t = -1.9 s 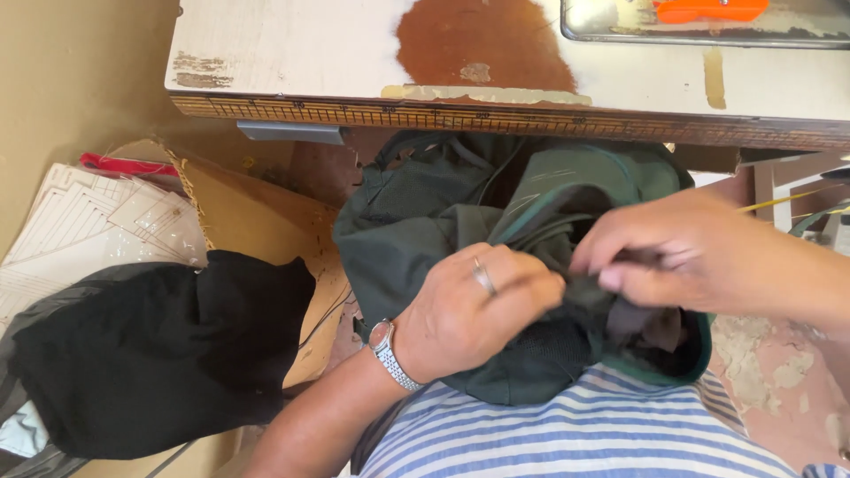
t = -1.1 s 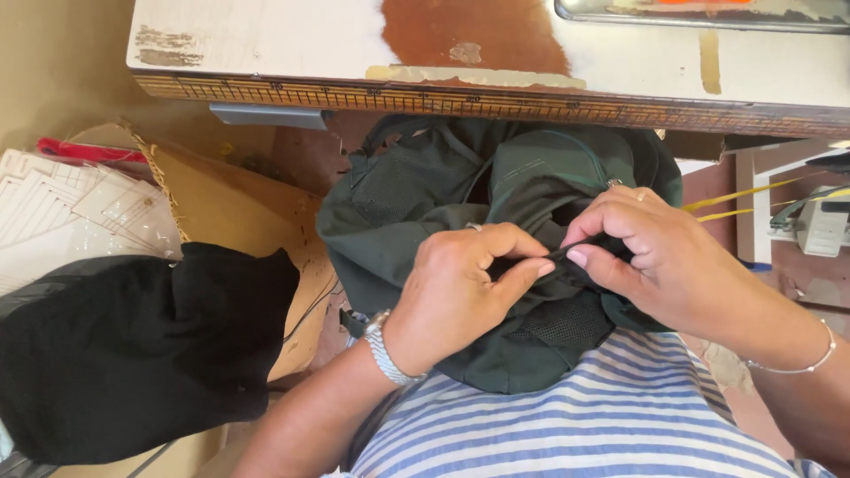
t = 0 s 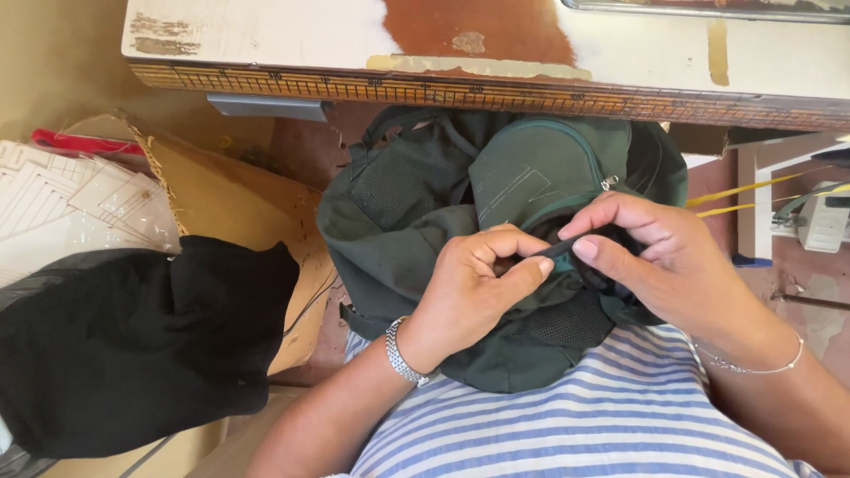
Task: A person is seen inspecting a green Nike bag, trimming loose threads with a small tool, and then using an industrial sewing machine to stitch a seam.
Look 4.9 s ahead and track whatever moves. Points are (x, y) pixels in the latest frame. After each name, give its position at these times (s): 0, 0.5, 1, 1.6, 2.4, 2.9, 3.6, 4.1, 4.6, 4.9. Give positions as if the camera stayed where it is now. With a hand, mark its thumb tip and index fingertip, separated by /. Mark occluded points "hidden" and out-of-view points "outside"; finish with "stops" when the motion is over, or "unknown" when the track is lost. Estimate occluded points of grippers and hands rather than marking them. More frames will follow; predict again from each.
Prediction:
orange thread snips: outside outside outside outside outside outside outside (627, 297) stops
left hand: (548, 262)/(556, 265) (553, 268)/(558, 267) (550, 265)/(547, 258) (537, 269)/(530, 276) (549, 279)/(548, 279) (566, 287)/(555, 273) (553, 298)/(545, 288) (562, 292)/(558, 278) stops
right hand: (581, 243)/(567, 232) (589, 254)/(597, 257) (575, 255)/(593, 256) (577, 249)/(591, 260) (581, 267)/(585, 276) (728, 132)/(709, 148) (746, 25)/outside (615, 313)/(605, 282) (618, 314)/(605, 279) (615, 311)/(599, 279)

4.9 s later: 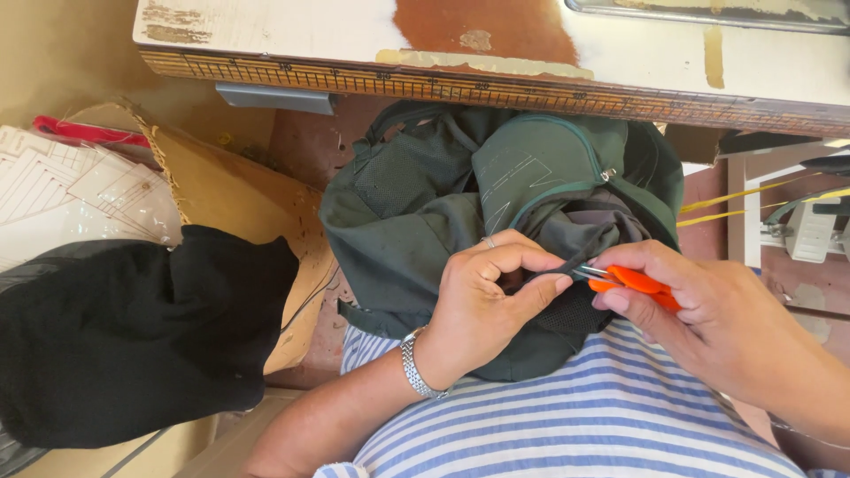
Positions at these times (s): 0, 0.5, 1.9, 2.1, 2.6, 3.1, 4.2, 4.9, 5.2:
green Nike bag: (499, 235) (500, 236) (512, 236) (512, 238) (518, 238) (508, 236) stops
orange thread snips: (636, 285) (637, 286) (627, 299) (622, 302) (628, 299) (680, 281) outside stops
left hand: (567, 280)/(566, 272) (569, 281)/(568, 271) (572, 292)/(558, 297) (573, 290)/(559, 300) (574, 291)/(557, 299) (564, 282)/(554, 285) (545, 241)/(545, 240) (554, 246)/(548, 247) (554, 242)/(541, 247)
right hand: (618, 300)/(602, 270) (620, 299)/(604, 272) (586, 310)/(595, 283) (594, 307)/(591, 288) (602, 304)/(592, 287) (646, 317)/(645, 256) (573, 252)/(580, 238) (579, 233)/(578, 235) (568, 225)/(576, 234)

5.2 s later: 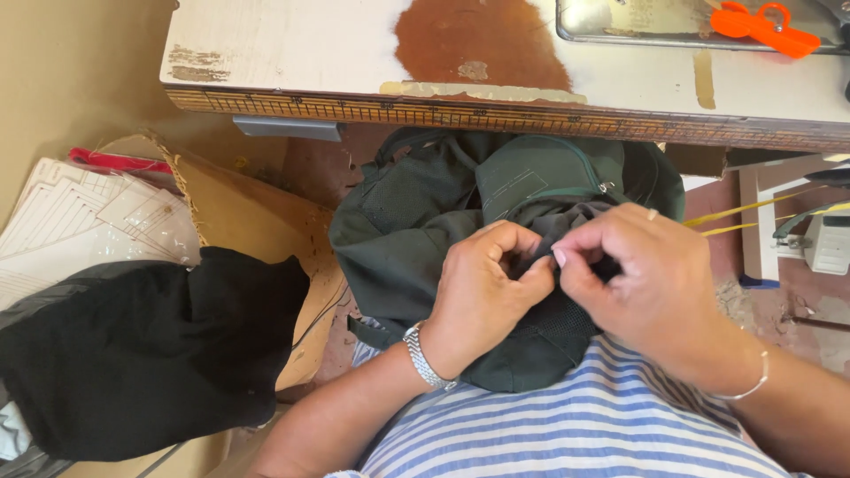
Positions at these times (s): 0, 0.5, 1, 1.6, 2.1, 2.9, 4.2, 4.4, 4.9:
left hand: (550, 261)/(539, 266) (534, 240)/(528, 248) (540, 246)/(536, 243) (544, 251)/(540, 250) (531, 246)/(537, 241) (525, 251)/(531, 249) (545, 254)/(539, 229) (545, 253)/(552, 251) (527, 242)/(526, 254)
right hand: (563, 245)/(571, 253) (594, 261)/(594, 257) (587, 247)/(580, 243) (556, 251)/(559, 259) (569, 257)/(559, 254) (556, 250)/(557, 248) (554, 252)/(566, 240) (556, 244)/(566, 237) (605, 314)/(623, 258)

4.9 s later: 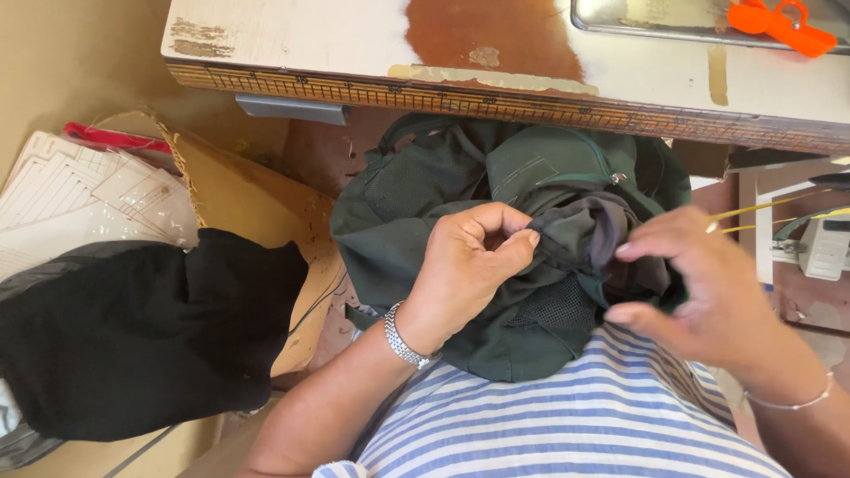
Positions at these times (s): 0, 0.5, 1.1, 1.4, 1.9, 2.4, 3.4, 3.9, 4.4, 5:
green Nike bag: (509, 247) (524, 247) (504, 244) (499, 244) (501, 246) (501, 245) (519, 254) (522, 252) (528, 252) (529, 261)
left hand: (533, 234)/(531, 245) (519, 225)/(505, 248) (517, 231)/(511, 250) (520, 235)/(518, 254) (519, 236)/(522, 261) (520, 243)/(537, 238) (540, 256)/(539, 250) (549, 274)/(563, 283) (580, 294)/(587, 302) (551, 295)/(562, 279)
right hand: (608, 308)/(629, 253) (593, 326)/(596, 328) (529, 273)/(553, 258) (544, 243)/(552, 248) (541, 242)/(548, 247) (546, 243)/(549, 247) (597, 227)/(579, 230) (611, 280)/(624, 266) (604, 303)/(585, 296) (586, 316)/(587, 233)

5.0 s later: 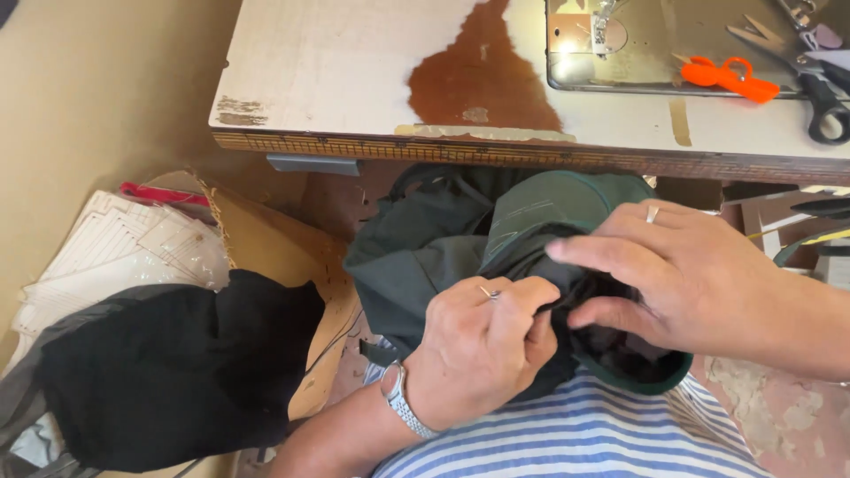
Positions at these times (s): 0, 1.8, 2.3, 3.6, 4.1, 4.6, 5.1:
green Nike bag: (518, 279) (364, 105) (440, 27) (432, 63) (434, 53) (412, 91) (441, 5)
left hand: (539, 308)/(545, 291) outside outside (563, 2)/outside outside (647, 143)/(554, 69) (581, 51)/(586, 41)
right hand: (572, 327)/(564, 253) outside (607, 43)/(597, 23) (664, 51)/(614, 38) (637, 33)/(618, 31) (624, 69)/(613, 45) (626, 56)/(620, 56)

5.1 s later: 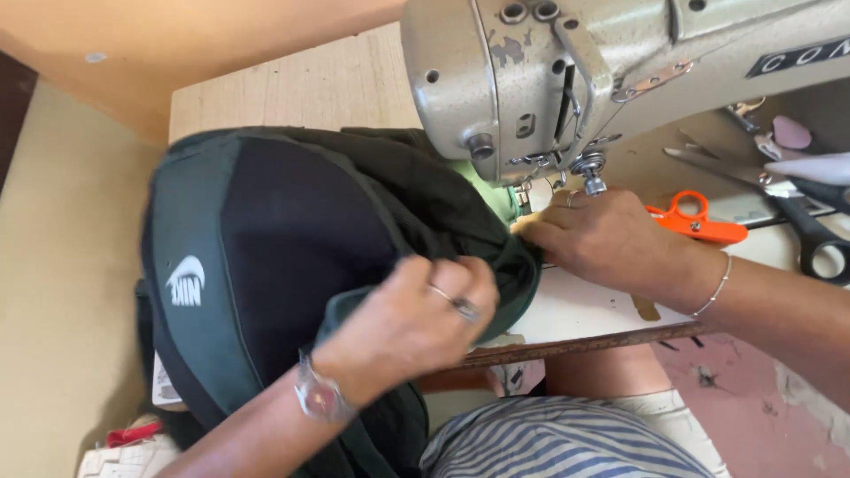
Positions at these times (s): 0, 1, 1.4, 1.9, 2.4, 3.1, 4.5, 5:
green Nike bag: (319, 279) (350, 264) (351, 260) (351, 271) (351, 265) (353, 273) (336, 264) (334, 269)
left hand: (471, 305)/(477, 278) (509, 323)/(522, 251) (515, 368)/(527, 252) (519, 364)/(522, 264) (513, 321)/(530, 258) (538, 279)/(536, 264) (501, 249)/(509, 262) (495, 243)/(507, 256)
right hand: (538, 238)/(532, 239) (572, 250)/(554, 217) (572, 250)/(540, 247) (606, 262)/(552, 249) (581, 270)/(557, 246) (559, 265)/(555, 257) (610, 228)/(591, 201) (541, 247)/(536, 229)

